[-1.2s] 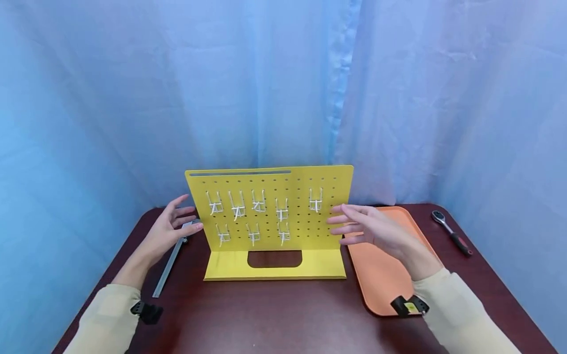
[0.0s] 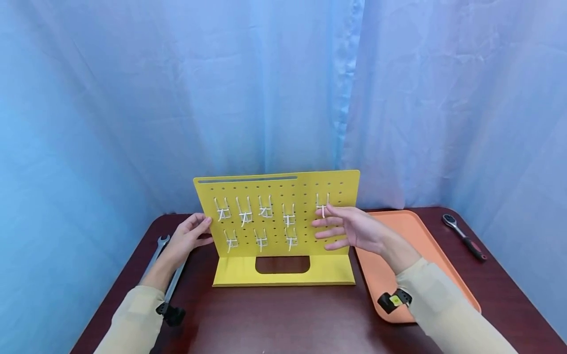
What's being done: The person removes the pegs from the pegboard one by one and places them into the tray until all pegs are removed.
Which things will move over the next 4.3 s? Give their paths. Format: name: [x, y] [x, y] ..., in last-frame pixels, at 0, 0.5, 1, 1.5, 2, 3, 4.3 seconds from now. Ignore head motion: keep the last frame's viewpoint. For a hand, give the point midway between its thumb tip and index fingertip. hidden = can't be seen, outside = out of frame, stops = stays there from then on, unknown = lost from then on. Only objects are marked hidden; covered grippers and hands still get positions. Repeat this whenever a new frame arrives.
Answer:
white wire peg hook: [322, 206] [322, 205] [323, 205] [322, 204] [324, 205] [378, 196] [371, 220]
right hand: [324, 210] [320, 212] [318, 212] [318, 213] [320, 214] [374, 206] [369, 226]

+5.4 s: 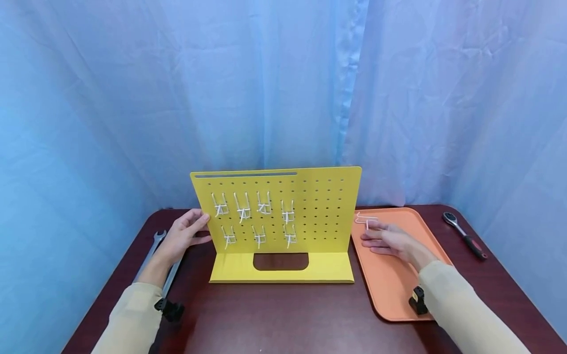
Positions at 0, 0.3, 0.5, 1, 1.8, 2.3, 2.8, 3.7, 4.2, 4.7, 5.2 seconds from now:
right hand: [369, 225] [370, 226] [371, 227] [373, 222] [331, 220] [301, 222] [292, 219] [284, 218] [284, 218] [284, 219] [285, 223]

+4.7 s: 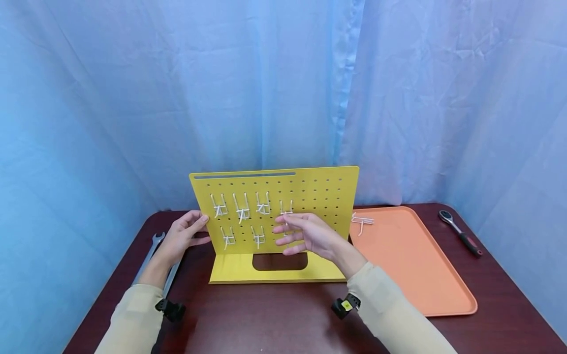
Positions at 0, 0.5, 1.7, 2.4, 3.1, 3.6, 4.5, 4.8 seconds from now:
white wire peg hook: [286, 211] [290, 212] [380, 223] [395, 219] [386, 217] [383, 218] stops
right hand: [283, 219] [284, 223] [373, 232] [392, 226] [385, 223] stops

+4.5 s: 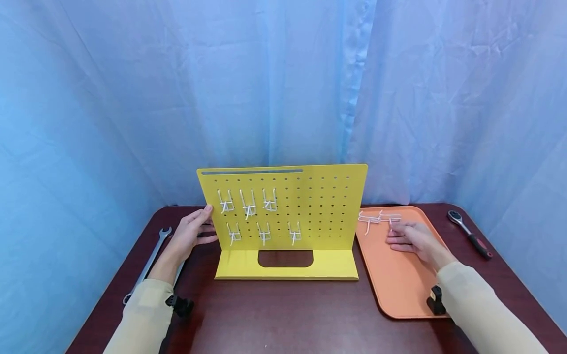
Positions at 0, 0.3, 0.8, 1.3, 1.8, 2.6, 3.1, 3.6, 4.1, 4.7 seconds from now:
right hand: [392, 223] [393, 224] [393, 214] [396, 199] [367, 205] [299, 219] [276, 214] [270, 210] [267, 207] [265, 206]

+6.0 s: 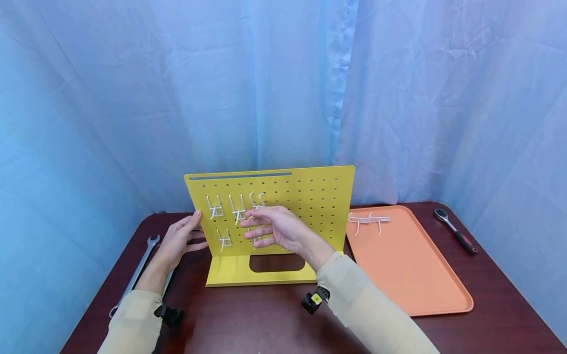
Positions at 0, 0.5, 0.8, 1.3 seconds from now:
white wire peg hook: [258, 203] [259, 204] [265, 204] [286, 203]
right hand: [252, 214] [253, 215] [260, 216] [283, 215]

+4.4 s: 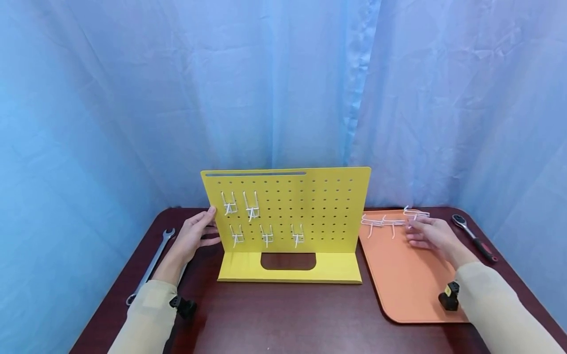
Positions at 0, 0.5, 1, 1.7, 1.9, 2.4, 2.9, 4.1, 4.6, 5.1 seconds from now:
right hand: [411, 219] [411, 224] [413, 223] [413, 224] [414, 223] [405, 217] [376, 219] [281, 216] [263, 217] [254, 218]

